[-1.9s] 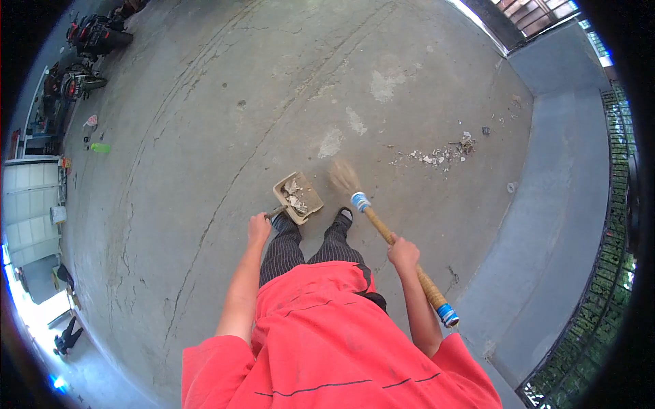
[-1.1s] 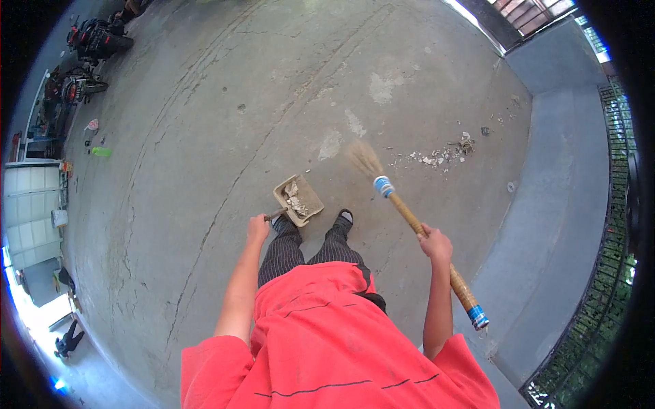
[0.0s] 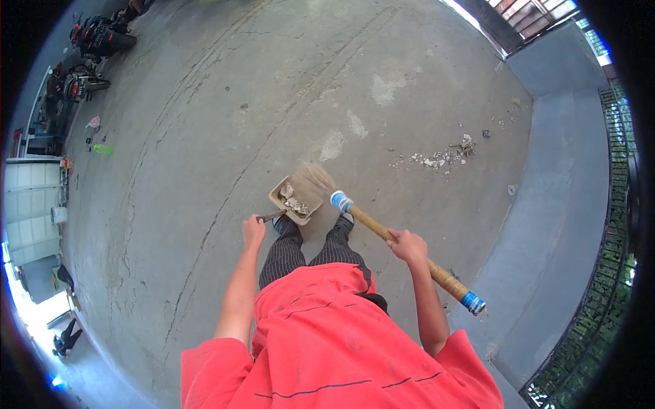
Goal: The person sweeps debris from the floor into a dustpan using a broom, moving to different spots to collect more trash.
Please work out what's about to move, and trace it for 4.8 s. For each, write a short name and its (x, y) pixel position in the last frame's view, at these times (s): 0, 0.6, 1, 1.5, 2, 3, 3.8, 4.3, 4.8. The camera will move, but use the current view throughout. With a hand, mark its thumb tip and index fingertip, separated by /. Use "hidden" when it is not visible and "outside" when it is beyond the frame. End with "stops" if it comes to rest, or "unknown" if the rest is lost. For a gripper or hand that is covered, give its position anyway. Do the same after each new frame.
straw broom with wooden handle: (381, 231) (351, 236) (362, 249) (404, 229) (346, 254) (330, 231) (370, 275) (420, 263) (451, 226)
beige long-handled dustpan: (294, 200) (278, 196) (280, 194) (283, 198) (274, 199) (255, 208) (270, 205) (336, 192) (374, 186)
crumpled white paper scrap: (287, 191) (287, 191) (289, 174) (299, 175) (287, 177) hidden hidden hidden hidden
left hand: (261, 220)/(258, 217) (256, 214)/(253, 210) (253, 215)/(251, 211) (253, 221)/(251, 216) (249, 217)/(246, 212) (241, 218)/(239, 216) (255, 216)/(254, 211) (308, 198)/(307, 193) (333, 194)/(332, 189)
right hand: (389, 244)/(391, 233) (362, 245)/(362, 237) (373, 263)/(377, 251) (410, 244)/(415, 234) (357, 267)/(361, 256) (343, 241)/(346, 231) (367, 299)/(381, 292) (420, 283)/(427, 279) (452, 236)/(458, 230)

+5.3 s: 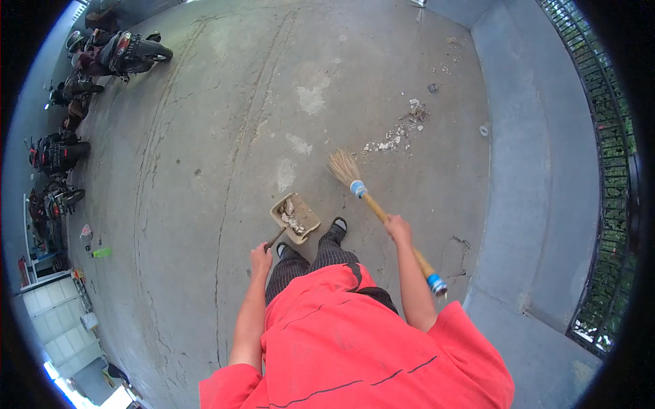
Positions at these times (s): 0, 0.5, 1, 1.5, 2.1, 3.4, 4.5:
straw broom with wooden handle: (382, 216) (373, 259) (406, 220) (383, 228) (348, 262) (348, 256) (350, 262)
beige long-handled dustpan: (295, 219) (285, 229) (282, 234) (290, 230) (279, 233) stops
left hand: (269, 249)/(266, 243) (265, 251)/(263, 246) (256, 246)/(254, 242) (271, 238)/(268, 234) (265, 240)/(262, 236) stops
right hand: (388, 223)/(388, 215) (382, 275)/(386, 264) (411, 230)/(413, 222) (389, 233)/(390, 232) (357, 264)/(360, 263) (365, 265)/(364, 254) (367, 275)/(369, 259)

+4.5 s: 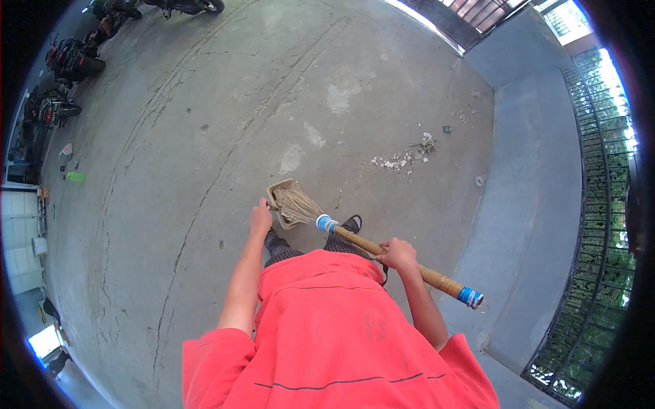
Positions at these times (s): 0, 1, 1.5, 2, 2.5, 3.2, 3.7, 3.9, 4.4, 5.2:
straw broom with wooden handle: (363, 243) (385, 224) (383, 240) (395, 226) (375, 238) (356, 221) (391, 247) (389, 266) (408, 239) (415, 239)
beige long-handled dustpan: (287, 204) (294, 203) (290, 204) (292, 205) (289, 204) (288, 205) (288, 203) (291, 203) (312, 201) (320, 196)
left hand: (267, 206)/(266, 202) (272, 209)/(270, 204) (267, 209)/(265, 205) (270, 210)/(268, 205) (269, 208)/(268, 204) (268, 209)/(267, 205) (266, 208)/(265, 203) (267, 208)/(267, 203) (281, 206)/(280, 201) (264, 219)/(263, 214)
right hand: (378, 259)/(382, 246) (393, 229)/(392, 229) (393, 253)/(397, 242) (402, 232)/(402, 232) (390, 251)/(391, 239) (365, 226)/(366, 227) (405, 264)/(409, 263) (392, 288)/(397, 295) (407, 260)/(407, 256) (414, 254)/(421, 239)

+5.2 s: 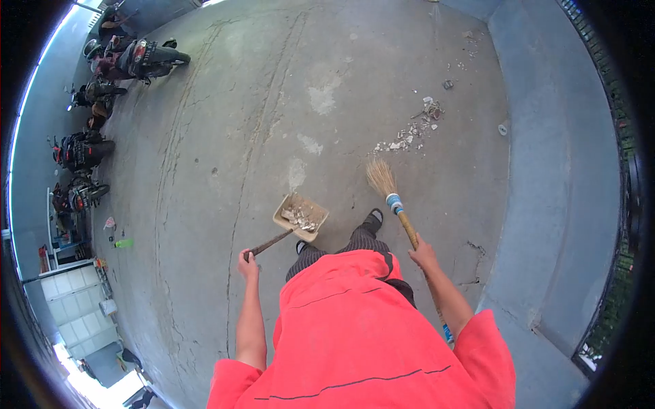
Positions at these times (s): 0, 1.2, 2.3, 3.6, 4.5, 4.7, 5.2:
straw broom with wooden handle: (411, 234) (310, 265) (331, 269) (422, 238) (437, 171) (445, 157) (447, 150)
beige long-handled dustpan: (299, 218) (253, 243) (264, 238) (366, 159) (346, 125) (356, 121) (369, 119)
left hand: (251, 253)/(249, 249) (237, 242)/(235, 238) (246, 250)/(243, 246) (328, 174)/(320, 177) (336, 136)/(336, 138) (342, 133)/(342, 135) (352, 135)/(350, 133)
right hand: (412, 252)/(420, 232) (322, 282)/(320, 263) (337, 287)/(339, 266) (415, 261)/(429, 250) (434, 190)/(446, 181) (447, 169)/(455, 158) (456, 164)/(452, 152)

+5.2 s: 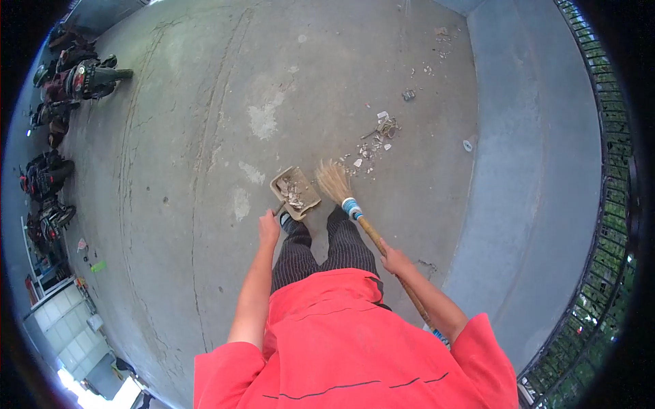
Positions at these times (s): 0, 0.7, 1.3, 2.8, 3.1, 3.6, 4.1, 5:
straw broom with wooden handle: (377, 239) (366, 246) (353, 238) (346, 275) (384, 251) (376, 257) (367, 258) (368, 235)
beige long-handled dustpan: (295, 193) (278, 202) (275, 204) (278, 208) (285, 209) (287, 217) (284, 220) (278, 224)
left hand: (275, 217)/(273, 214) (262, 221)/(264, 216) (265, 227)/(268, 219) (262, 225)/(265, 218) (261, 233)/(263, 226) (266, 238)/(268, 234) (264, 240)/(265, 235) (268, 244)/(267, 238)
right hand: (382, 259)/(383, 240) (372, 265)/(377, 245) (364, 256)/(361, 237) (348, 293)/(357, 274) (381, 262)/(391, 244) (377, 271)/(380, 250) (372, 275)/(374, 254) (383, 250)/(373, 231)

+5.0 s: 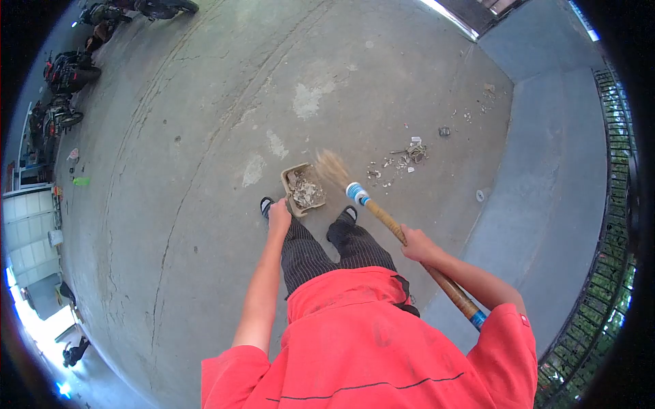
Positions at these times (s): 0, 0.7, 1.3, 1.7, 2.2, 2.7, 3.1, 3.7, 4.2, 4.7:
straw broom with wooden handle: (394, 227) (379, 240) (412, 251) (350, 266) (383, 250) (375, 254) (365, 258) (348, 263) (333, 265) (324, 267)
beige long-handled dustpan: (303, 189) (299, 189) (293, 197) (280, 208) (282, 210) (286, 211) (287, 212) (263, 221) stops
left hand: (285, 206)/(286, 200) (284, 205)/(285, 199) (262, 225)/(265, 221) (260, 228)/(262, 224) (254, 236)/(255, 231) (255, 237)/(257, 231) (256, 238)/(258, 233) (239, 247)/(242, 241) (236, 248)/(239, 242) (241, 245)/(245, 239)
right hand: (405, 245)/(400, 224) (394, 262)/(390, 242) (411, 261)/(415, 246) (359, 278)/(359, 262) (390, 269)/(391, 251) (382, 268)/(383, 258) (370, 274)/(371, 258) (349, 276)/(353, 268) (334, 280)/(338, 266) (324, 276)/(325, 267)

